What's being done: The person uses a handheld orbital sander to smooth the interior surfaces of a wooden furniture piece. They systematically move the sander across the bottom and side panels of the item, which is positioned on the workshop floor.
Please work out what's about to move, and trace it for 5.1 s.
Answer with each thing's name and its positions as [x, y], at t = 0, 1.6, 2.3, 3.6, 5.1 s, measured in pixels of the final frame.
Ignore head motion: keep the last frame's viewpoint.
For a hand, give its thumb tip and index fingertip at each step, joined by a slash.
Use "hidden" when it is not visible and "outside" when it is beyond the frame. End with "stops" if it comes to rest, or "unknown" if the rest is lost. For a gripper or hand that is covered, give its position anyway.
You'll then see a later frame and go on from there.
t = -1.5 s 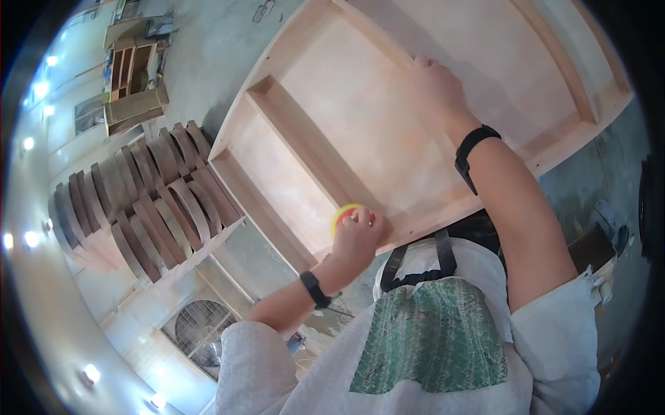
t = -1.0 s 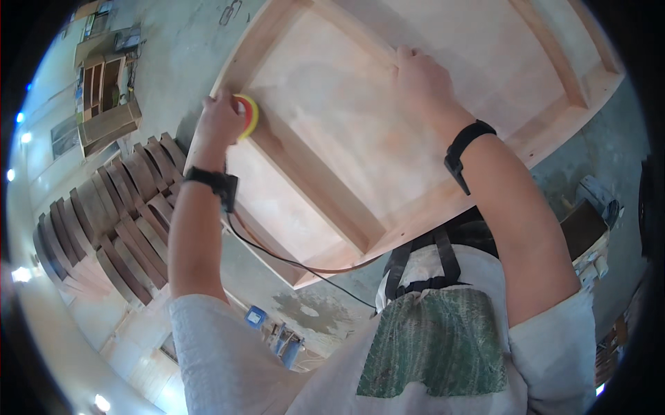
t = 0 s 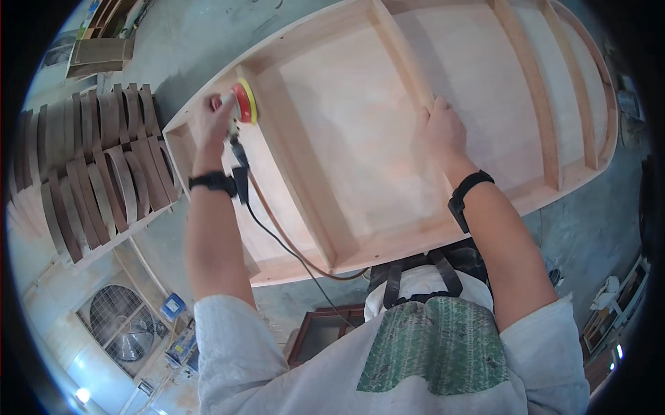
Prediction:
red and yellow orbital sander: [236, 103] [446, 209] [431, 108] [389, 17] [457, 160]
left hand: [234, 95]/[224, 98] [449, 206]/[430, 199] [435, 100]/[412, 98] [390, 7]/outside [480, 176]/[474, 168]
right hand: [426, 110]/[436, 108] [534, 90]/[537, 81] [535, 90]/[541, 83] [535, 93]/[540, 86] [536, 87]/[541, 82]

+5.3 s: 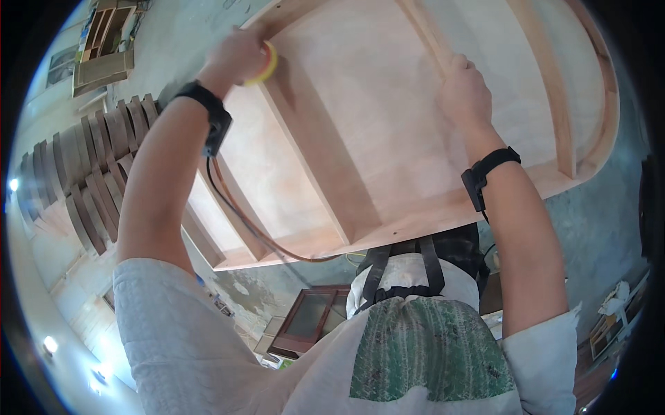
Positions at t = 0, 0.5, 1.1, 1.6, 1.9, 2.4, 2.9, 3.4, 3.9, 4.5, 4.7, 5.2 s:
red and yellow orbital sander: [259, 61] [338, 215] [236, 76] [324, 215] [441, 202] [495, 178] [470, 176] [469, 119] [411, 18] outside outside outside
left hand: [259, 56]/[257, 44] [346, 230]/[359, 212] [235, 70]/[227, 76] [335, 216]/[305, 207] [449, 208]/[424, 192] [503, 183]/[479, 170] [473, 177]/[452, 168] [467, 124]/[440, 112] [412, 6]/[396, 15] outside outside outside
right hand: [445, 78]/[456, 68] [448, 78]/[459, 67] [444, 83]/[455, 73] [438, 75]/[452, 68] [474, 73]/[477, 56] [540, 71]/[544, 41] [538, 69]/[542, 39] [541, 68]/[542, 41] [542, 65]/[543, 43] [543, 68]/[544, 43] [540, 69]/[541, 42] [534, 63]/[535, 41]

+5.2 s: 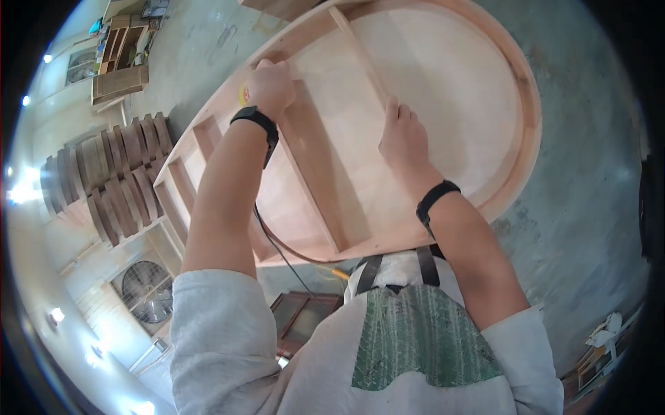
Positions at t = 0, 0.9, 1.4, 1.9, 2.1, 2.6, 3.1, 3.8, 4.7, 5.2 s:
red and yellow orbital sander: [253, 93] [344, 233] [271, 86] [339, 229] [337, 202] [272, 120] [338, 239] [435, 215] [423, 151] [368, 80]
left hand: [285, 82]/[281, 69] [351, 252]/[354, 230] [273, 81]/[276, 69] [343, 243]/[354, 224] [334, 212]/[333, 189] [272, 116]/[262, 113] [345, 243]/[324, 228] [444, 216]/[421, 208] [416, 153]/[393, 152] [370, 72]/[353, 76]
right hand: [392, 125]/[396, 99] [405, 122]/[409, 100] [405, 125]/[409, 102] [407, 125]/[411, 104] [409, 124]/[412, 101] [408, 129]/[413, 107] [397, 121]/[411, 108] [525, 84]/[536, 64] [527, 80]/[534, 69] [525, 83]/[531, 69]

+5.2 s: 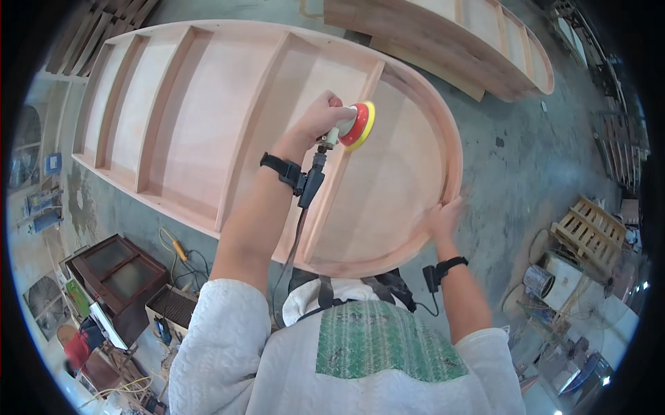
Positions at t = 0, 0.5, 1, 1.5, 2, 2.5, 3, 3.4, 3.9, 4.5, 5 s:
red and yellow orbital sander: [350, 123] [374, 81] [381, 81] [391, 94] [354, 191] [330, 231] [392, 97] [322, 249] [378, 80] [319, 255] [299, 341]
left hand: [358, 120]/[343, 111] [377, 75]/[364, 69] [382, 81]/[376, 65] [395, 116]/[399, 99] [356, 215]/[369, 202] [338, 259]/[348, 250] [397, 96]/[400, 87] [318, 262]/[338, 250] [377, 85]/[374, 67] [307, 266]/[326, 244] [277, 339]/[307, 340]
right hand: [441, 205]/[453, 200] [438, 209]/[453, 201] [438, 212]/[452, 203] [445, 211]/[453, 204] [448, 212]/[456, 208] [445, 210]/[453, 206] [436, 212]/[448, 205] [436, 215]/[448, 207] [440, 210]/[448, 204] [414, 258]/[419, 260] [288, 339]/[308, 339]

